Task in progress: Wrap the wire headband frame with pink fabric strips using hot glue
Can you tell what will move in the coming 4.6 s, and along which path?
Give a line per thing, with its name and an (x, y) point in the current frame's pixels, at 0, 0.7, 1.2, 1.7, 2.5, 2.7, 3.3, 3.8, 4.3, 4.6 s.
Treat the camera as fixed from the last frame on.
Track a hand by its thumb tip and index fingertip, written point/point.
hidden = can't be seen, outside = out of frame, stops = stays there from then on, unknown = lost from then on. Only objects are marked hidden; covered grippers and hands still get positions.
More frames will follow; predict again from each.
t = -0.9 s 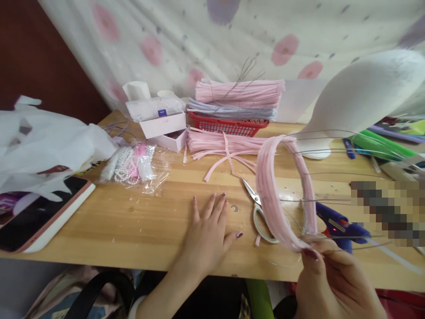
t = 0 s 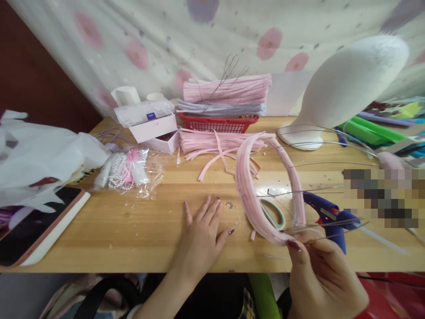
pink-wrapped wire headband frame: (271, 189) (281, 201) (307, 249) (333, 267) (226, 208) (216, 206) (200, 204) stops
left hand: (230, 227)/(222, 204) (215, 201)/(224, 201) (216, 203)/(221, 202) (214, 188)/(210, 179) (124, 217)/(117, 228) (134, 215)/(126, 227) (149, 216)/(146, 245) (169, 245)/(173, 271) (165, 247)/(174, 278) (160, 235)/(166, 277)
right hand: (283, 236)/(295, 246) (292, 251)/(299, 262) (318, 298)/(322, 312) (333, 318)/outside (241, 244)/(242, 250) (232, 241)/(234, 247) (223, 229)/(222, 222) (170, 255)/(170, 258) (177, 243)/(173, 262) (192, 244)/(183, 250)

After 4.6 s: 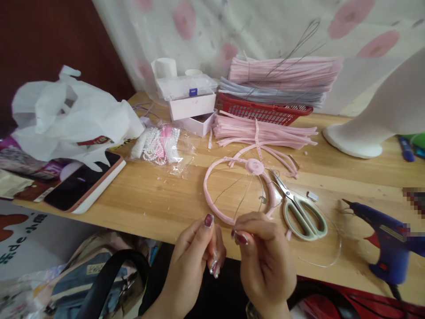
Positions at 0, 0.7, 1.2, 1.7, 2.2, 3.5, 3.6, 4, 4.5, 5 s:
pink-wrapped wire headband frame: (240, 191) (240, 191) (239, 193) (238, 192) (236, 196) (241, 201) (241, 202) (240, 201) stops
left hand: (211, 214)/(211, 256) (176, 205)/(178, 198) (201, 219)/(184, 203) (202, 223)/(199, 221) (249, 232)/(249, 216) (224, 229)/(227, 232) (223, 228)/(228, 233) (229, 233)/(228, 236) (227, 232)/(224, 241) (229, 234)/(227, 234)
right hand: (240, 230)/(234, 235) (279, 218)/(286, 199) (272, 219)/(262, 211) (264, 229)/(254, 225) (272, 217)/(267, 213) (235, 210)/(230, 233) (235, 210)/(231, 234) (233, 209)/(229, 236) (233, 209)/(227, 240) (239, 218)/(231, 219)

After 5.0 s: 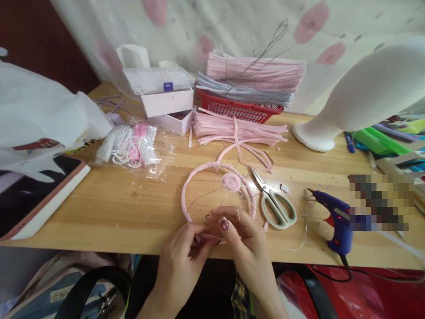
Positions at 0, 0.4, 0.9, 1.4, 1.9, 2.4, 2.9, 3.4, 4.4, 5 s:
pink-wrapped wire headband frame: (218, 201) (219, 201) (219, 199) (220, 199) (220, 200) (220, 200) (220, 200) (219, 197) (219, 195) (225, 187)
left hand: (212, 236)/(210, 235) (214, 235)/(207, 232) (212, 234)/(207, 231) (213, 232)/(208, 230) (212, 233)/(208, 230) (210, 234)/(206, 231) (208, 236)/(206, 221) (190, 232)/(200, 223) (194, 227)/(201, 226) (209, 221)/(216, 220)
right hand: (221, 219)/(213, 221) (238, 232)/(232, 241) (259, 241)/(254, 241) (258, 213)/(252, 212) (254, 214)/(251, 210) (284, 213)/(273, 208) (307, 230)/(290, 247) (216, 240)/(212, 226) (213, 234)/(204, 229) (232, 230)/(225, 224)

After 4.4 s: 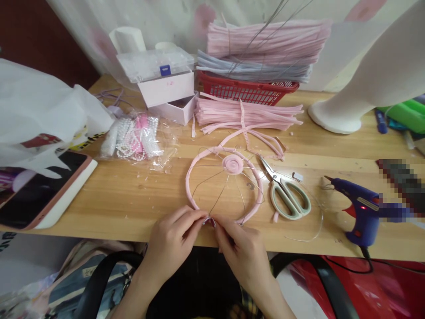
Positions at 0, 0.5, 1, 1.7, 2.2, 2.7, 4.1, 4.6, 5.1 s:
pink-wrapped wire headband frame: (224, 185) (230, 177) stops
blue hot glue gun: (364, 205) (364, 205) (369, 206) (303, 268) (282, 250) (281, 250) hidden (368, 202) (363, 200)
left hand: (200, 217)/(207, 216) (215, 212)/(221, 211) (220, 212)/(225, 211) (220, 212)/(222, 209) (219, 212)/(223, 208) (219, 212)/(223, 208) (221, 210)/(221, 205) stops
right hand: (219, 224)/(210, 220) (239, 221)/(231, 215) (343, 208)/(365, 214) (272, 267)/(276, 260) (257, 245)/(269, 249) (257, 245)/(268, 248) unknown

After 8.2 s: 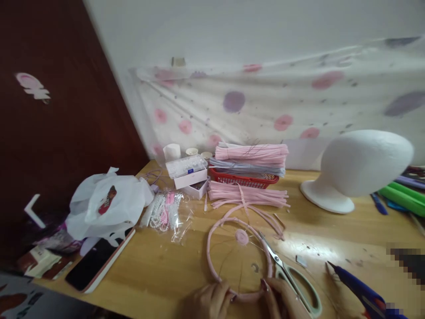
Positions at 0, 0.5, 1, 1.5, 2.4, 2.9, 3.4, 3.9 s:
pink-wrapped wire headband frame: (240, 256) (237, 257) (235, 257) (233, 259) (234, 261) (234, 263) stops

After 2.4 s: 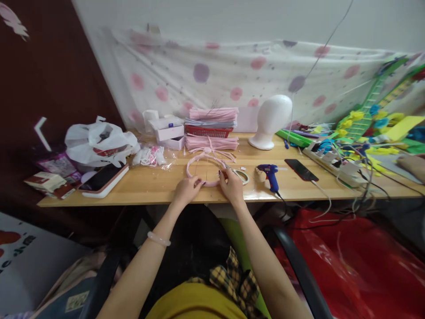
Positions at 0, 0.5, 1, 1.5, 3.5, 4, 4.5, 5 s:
right hand: (217, 175)/(220, 169) (217, 195)/(209, 195) (212, 230)/(212, 224) (200, 240)/(202, 229) (229, 234)/(224, 234) unknown

